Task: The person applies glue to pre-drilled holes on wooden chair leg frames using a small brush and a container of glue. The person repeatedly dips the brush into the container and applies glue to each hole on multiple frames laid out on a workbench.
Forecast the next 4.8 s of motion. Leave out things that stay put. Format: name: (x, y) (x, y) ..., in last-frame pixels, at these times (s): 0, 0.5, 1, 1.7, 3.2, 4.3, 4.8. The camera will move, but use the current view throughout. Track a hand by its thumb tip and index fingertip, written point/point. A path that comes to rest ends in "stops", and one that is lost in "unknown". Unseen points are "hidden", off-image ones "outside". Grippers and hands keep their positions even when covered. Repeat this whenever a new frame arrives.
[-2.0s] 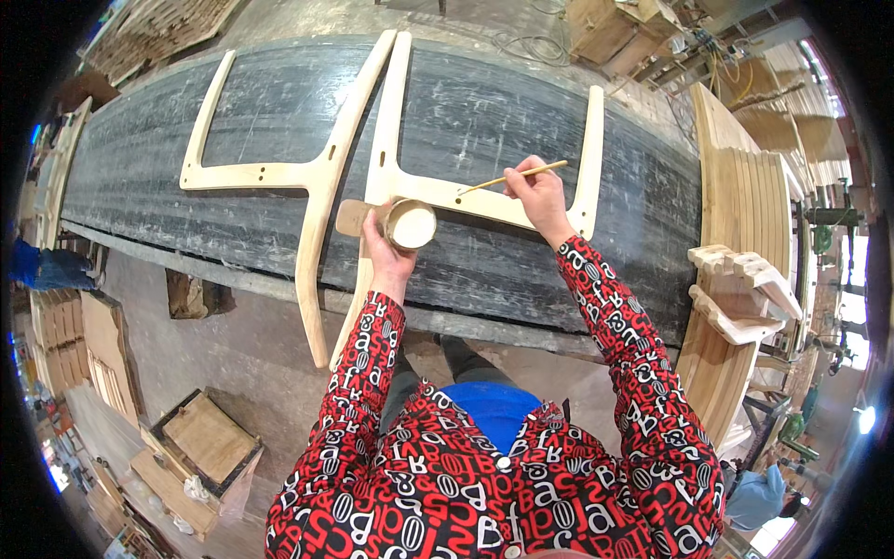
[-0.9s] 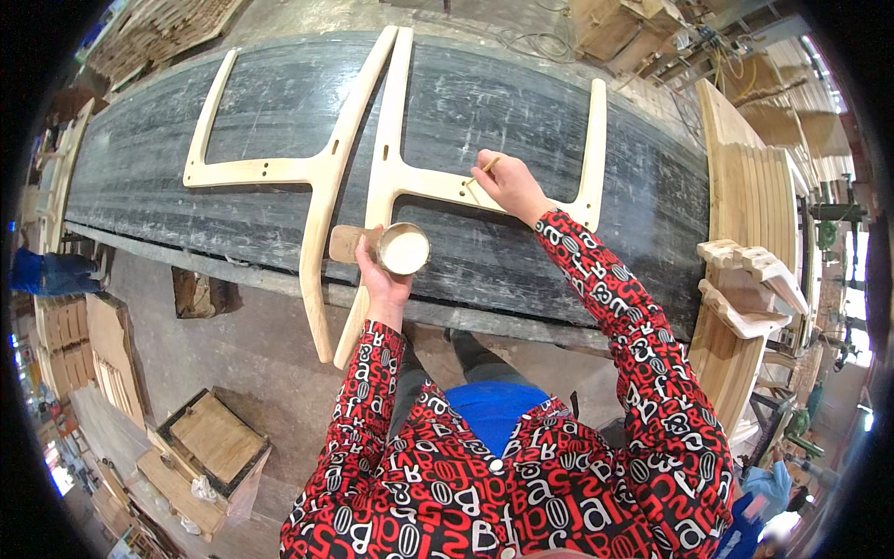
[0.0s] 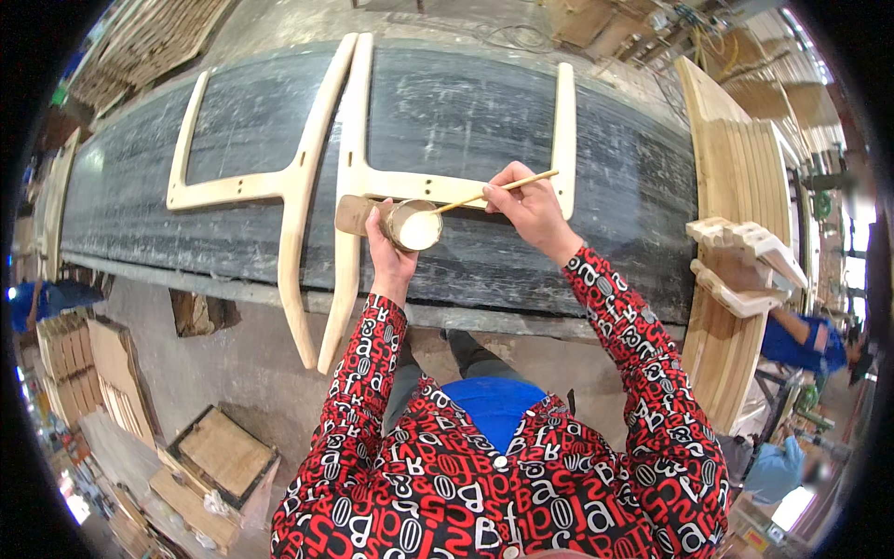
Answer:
glue cup with flat wooden handle: (412, 225) (483, 206) (516, 199) (470, 231) (457, 259) (322, 313) (401, 269)
thin wooden glue brush: (496, 191) (563, 213) (581, 215) (571, 204) (556, 201) (412, 138) (759, 231)
wooden chair side frame: (444, 189) (444, 189) (444, 189) (444, 189) (444, 189) (280, 183) (248, 206)
wooden chair side frame: (236, 189) (236, 189) (236, 189) (236, 189) (236, 189) (154, 202) (133, 235)
left hand: (371, 208)/(392, 196) (451, 177)/(472, 175) (491, 170)/(507, 172) (442, 204)/(462, 201) (428, 234)/(448, 229) (282, 301)/(302, 286) (360, 250)/(384, 232)
right hand: (486, 191)/(494, 194) (577, 210)/(575, 212) (594, 211)/(591, 215) (566, 200)/(571, 204) (550, 201)/(559, 202) (401, 132)/(384, 139) (762, 221)/(763, 223)

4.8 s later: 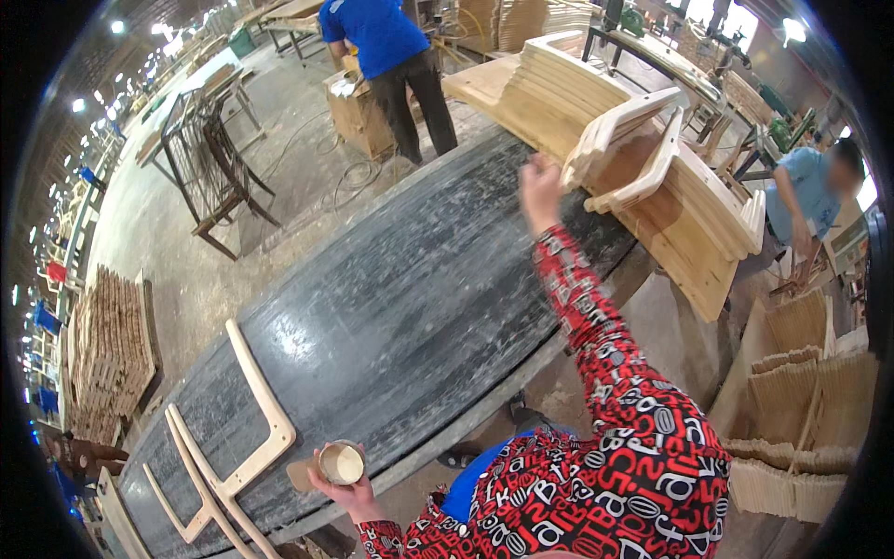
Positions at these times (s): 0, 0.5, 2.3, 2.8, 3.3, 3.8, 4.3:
glue cup with flat wooden handle: (339, 463) (432, 404) (407, 552) (501, 430) (506, 450) (439, 499) (410, 533)
thin wooden glue brush: (538, 168) (604, 149) (529, 384) hidden hidden hidden (614, 413)
wooden chair side frame: hidden (631, 123) (313, 401) stops
wooden chair side frame: hidden hidden hidden (647, 167) (660, 191) (728, 256) (585, 307)
left hand: (307, 470)/(314, 450) (393, 409)/(405, 388) outside/(382, 540) (469, 437)/(481, 415) (473, 466)/(481, 443) (402, 507)/(412, 486) (377, 546)/(382, 526)
right hand: (528, 161)/(534, 157) (586, 166)/(596, 162) (497, 414)/(489, 393) (642, 179)/(639, 186) (648, 197)/(642, 194) (736, 295)/(722, 281) (620, 365)/(573, 336)

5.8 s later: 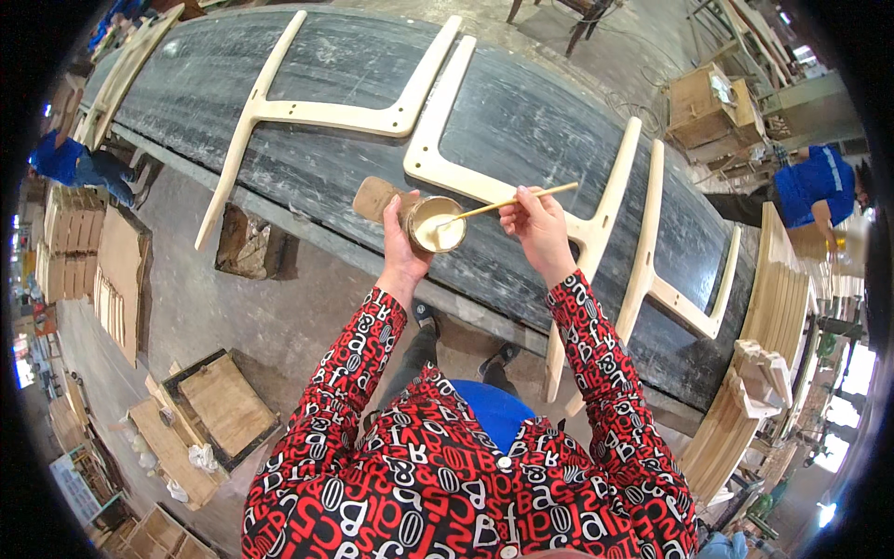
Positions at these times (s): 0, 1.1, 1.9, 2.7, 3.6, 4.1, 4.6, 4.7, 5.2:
glue cup with flat wooden handle: (436, 225) (406, 176) (356, 224) (362, 227) (372, 221) (428, 203) (500, 202) (502, 201) (473, 215)
thin wooden glue brush: (510, 203) (462, 170) (432, 133) (432, 122) (423, 148) (495, 193) (558, 220) (567, 220) (570, 209)
left hand: (393, 196)/(420, 190) (368, 158)/(389, 151) (325, 212)/(342, 202) (327, 215)/(345, 205) (338, 207)/(358, 197) (394, 179)/(414, 174) (469, 170)/(488, 170) (471, 170)/(490, 171) (443, 188)/(462, 186)
right hand: (521, 188)/(515, 194) (477, 158)/(473, 169) (424, 132)/(435, 134) (419, 126)/(429, 126) (418, 150)/(425, 146) (495, 184)/(494, 191) (568, 214)/(564, 220) (579, 213)/(574, 219) (560, 202)/(565, 209)

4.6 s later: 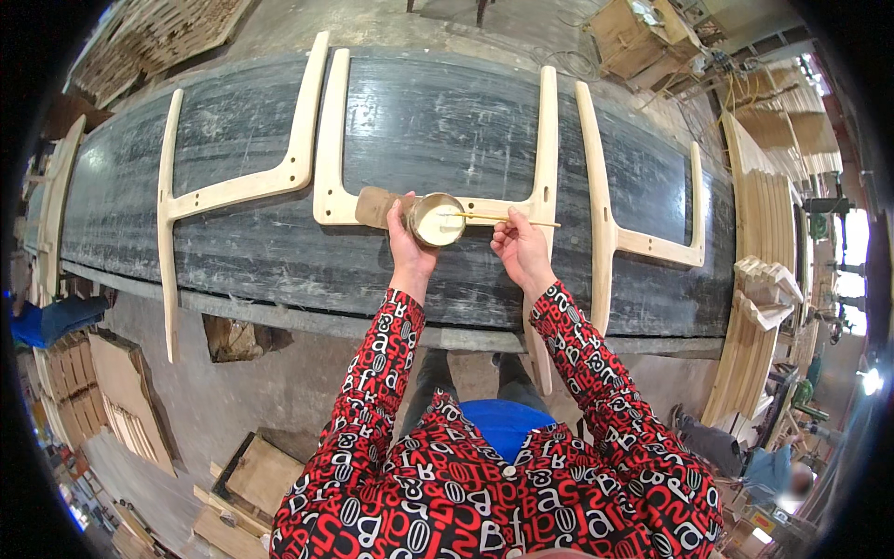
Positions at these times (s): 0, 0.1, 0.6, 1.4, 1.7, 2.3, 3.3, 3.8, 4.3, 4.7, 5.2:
glue cup with flat wooden handle: (436, 221) (438, 219) (414, 242) (402, 258) (409, 260) (460, 241) (512, 206) (483, 246) (462, 263) (476, 263) (554, 240)
thin wooden glue brush: (503, 219) (513, 216) (512, 203) (494, 194) (494, 199) (551, 217) (589, 198) (568, 181) (559, 179) (563, 197) (617, 225)
left hand: (392, 201)/(412, 190) (395, 200)/(415, 190) (373, 229)/(392, 217) (363, 247)/(382, 233) (370, 250)/(388, 235) (420, 221)/(437, 209) (479, 186)/(492, 179) (449, 229)/(466, 217) (426, 251)/(442, 238) (442, 247)/(457, 234) (526, 219)/(535, 209)
right hand: (511, 209)/(509, 217) (523, 204)/(520, 212) (499, 200)/(507, 205) (484, 194)/(496, 197) (482, 198)/(496, 202) (538, 214)/(541, 218) (597, 190)/(594, 196) (561, 180)/(568, 183) (551, 178)/(558, 182) (559, 197)/(560, 194) (615, 219)/(612, 226)

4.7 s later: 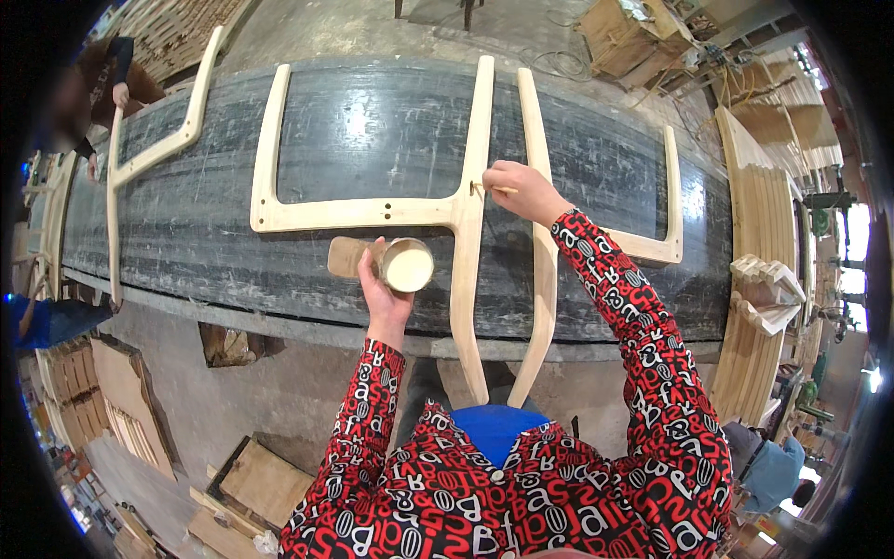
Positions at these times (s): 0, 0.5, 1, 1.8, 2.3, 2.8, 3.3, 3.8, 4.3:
glue cup with flat wooden handle: (405, 266) (492, 237) (530, 230) (510, 247) (498, 265) (494, 275) (504, 299) (559, 265) (597, 266)
thin wooden glue brush: (496, 189) (561, 216) (588, 233) (592, 189) (563, 188) (554, 187) (563, 200) (638, 257) (662, 260)
left hand: (366, 249)/(386, 235) (455, 215)/(470, 205) (497, 209)/(509, 201) (476, 230)/(491, 221) (463, 249)/(477, 236) (457, 266)/(472, 250) (470, 289)/(481, 273) (532, 242)/(541, 234) (572, 248)/(579, 236)
right hand: (491, 189)/(492, 185) (558, 208)/(556, 217) (595, 226)/(591, 229) (588, 181)/(589, 188) (553, 191)/(560, 189) (546, 193)/(554, 192) (566, 204)/(567, 203) (633, 254)/(632, 256) (670, 254)/(668, 253)

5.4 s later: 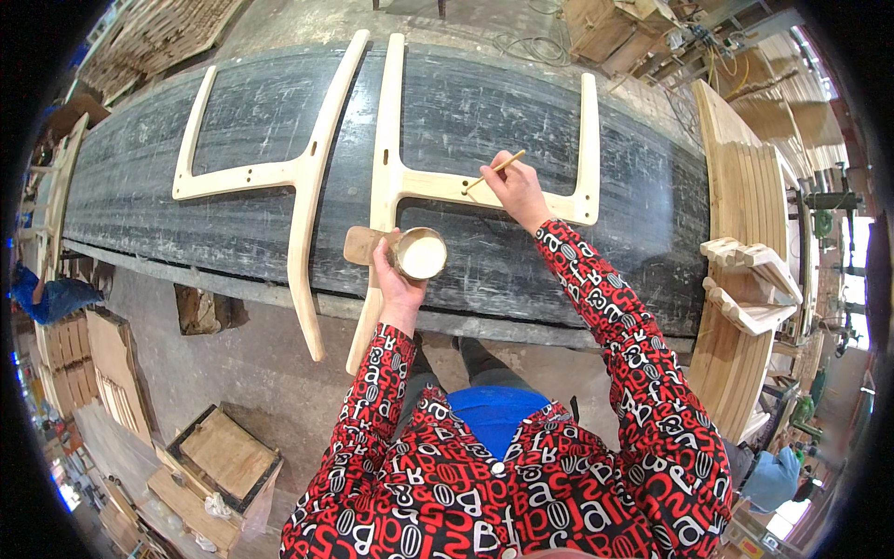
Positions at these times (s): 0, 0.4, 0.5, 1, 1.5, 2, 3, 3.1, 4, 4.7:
glue cup with flat wooden handle: (418, 254) (421, 254) (416, 255) (423, 252) (426, 236) (512, 218) (520, 231) (519, 231) (504, 241) (514, 244)
thin wooden glue brush: (494, 170) (489, 167) (481, 167) (481, 176) (496, 194) (597, 217) (613, 205) (612, 205) (591, 191) (594, 184)
left hand: (379, 239)/(398, 226) (378, 239)/(397, 227) (377, 240)/(396, 227) (382, 237)/(399, 224) (386, 221)/(403, 209) (480, 191)/(495, 185) (494, 209)/(509, 202) (493, 210)/(507, 203) (476, 222)/(488, 213) (486, 225)/(499, 216)
right hand: (482, 167)/(493, 169) (476, 164)/(487, 166) (472, 166)/(483, 166) (466, 175)/(478, 174) (486, 192)/(493, 188) (600, 210)/(596, 212) (608, 200)/(613, 206) (606, 200)/(611, 206) (587, 184)/(592, 185) (590, 185)/(595, 184)

